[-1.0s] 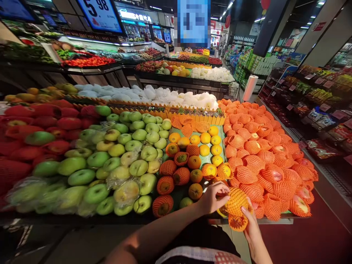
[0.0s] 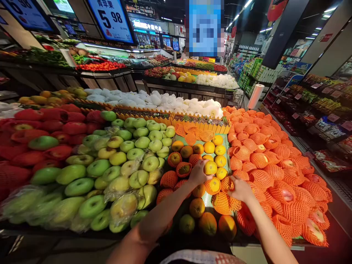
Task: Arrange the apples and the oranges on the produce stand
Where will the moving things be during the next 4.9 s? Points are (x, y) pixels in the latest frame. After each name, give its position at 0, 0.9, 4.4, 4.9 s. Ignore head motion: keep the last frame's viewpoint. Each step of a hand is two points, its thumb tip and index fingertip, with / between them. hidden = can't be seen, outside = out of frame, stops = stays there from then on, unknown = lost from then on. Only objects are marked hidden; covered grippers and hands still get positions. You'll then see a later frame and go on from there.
orange: (210, 168) (208, 160) stops
orange foam net: (234, 201) (244, 203) hidden hidden
orange foam net: (235, 205) (246, 209) hidden hidden
orange: (228, 184) (239, 182) (211, 169) (211, 169)
orange foam net: (227, 185) (215, 163) hidden hidden
orange: (222, 203) (222, 203) (224, 196) (216, 198)
orange foam net: (222, 203) (222, 203) (224, 196) (205, 185)
left hand: (212, 176)/(210, 162) (206, 160)/(207, 161) (223, 188)/(211, 194) (202, 165)/(199, 174)
right hand: (230, 190)/(229, 178) (247, 183)/(241, 184) (230, 207)/(220, 188) (214, 207)/(222, 187)

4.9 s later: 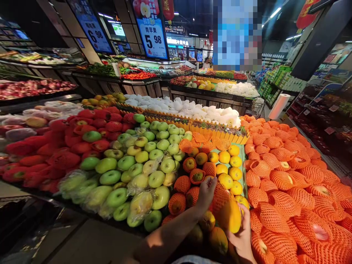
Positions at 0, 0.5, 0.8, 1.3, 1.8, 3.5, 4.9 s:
orange: (230, 216) (253, 221) (236, 224) (236, 224) (235, 227) (235, 227) hidden
orange foam net: (219, 200) (209, 158) (205, 141) hidden hidden hidden hidden
orange: (193, 197) (193, 197) (193, 197) (193, 197) (193, 197) hidden (198, 205)
orange foam net: (193, 197) (193, 197) (193, 197) (193, 197) (193, 197) hidden (196, 208)
right hand: (227, 227)/(237, 205) (258, 222)/(249, 212) (237, 230)/(242, 216) (246, 239)/(238, 211) (241, 205)/(240, 199) (221, 194)/(215, 191) (212, 199)/(205, 192)

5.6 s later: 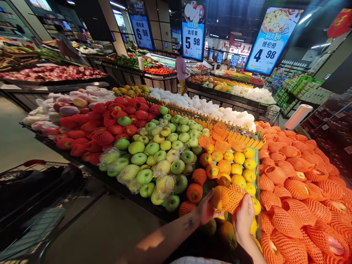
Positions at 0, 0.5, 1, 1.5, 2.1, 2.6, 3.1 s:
orange: (219, 198) (213, 197) (209, 197) stops
orange foam net: (234, 199) (241, 132) (239, 128) stops
orange foam net: (224, 167) (224, 167) (223, 167) (223, 166) (227, 163) (216, 165) (207, 128)
left hand: (215, 190)/(224, 193) (211, 210)/(215, 194) unknown
right hand: (247, 194)/(240, 192) (237, 141)/(237, 140) (223, 167)/(224, 166) (225, 171)/(226, 161) (227, 168)/(235, 162) (223, 171)/(229, 159) (227, 170)/(223, 159)

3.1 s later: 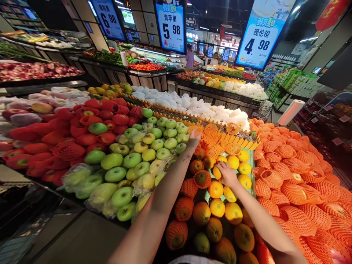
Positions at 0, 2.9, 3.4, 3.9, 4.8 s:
orange foam net: (195, 133) (192, 126) (192, 126) hidden hidden
orange: (202, 178) (200, 156) (198, 162) (196, 168) hidden
orange foam net: (202, 178) (196, 156) (190, 145) (183, 133) (183, 133)
orange foam net: (189, 188) (189, 188) (189, 188) (192, 188) (191, 182)
left hand: (202, 134)/(201, 134) (191, 154)/(191, 158) unknown
right hand: (220, 180)/(215, 167) (201, 159)/(207, 151) (196, 165)/(200, 157) (196, 171)/(191, 164) unknown

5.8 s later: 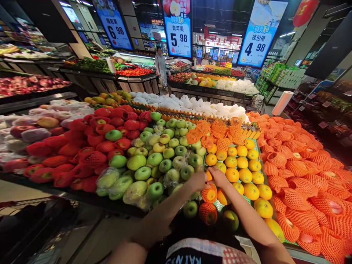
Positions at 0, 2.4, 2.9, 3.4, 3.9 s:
orange: (208, 213) (206, 212) (209, 213) (223, 223) (235, 219)
orange foam net: (208, 213) (206, 212) (208, 213) (223, 223) (214, 193)
left hand: (209, 186)/(206, 184) (195, 212)/(200, 209) (198, 223)/(204, 206) (214, 219)/(221, 203) (205, 186)/(206, 188)
right hand: (210, 182)/(207, 172) (211, 221)/(207, 211) (211, 225)/(209, 207) (225, 234)/(228, 229) (243, 223)/(241, 210)

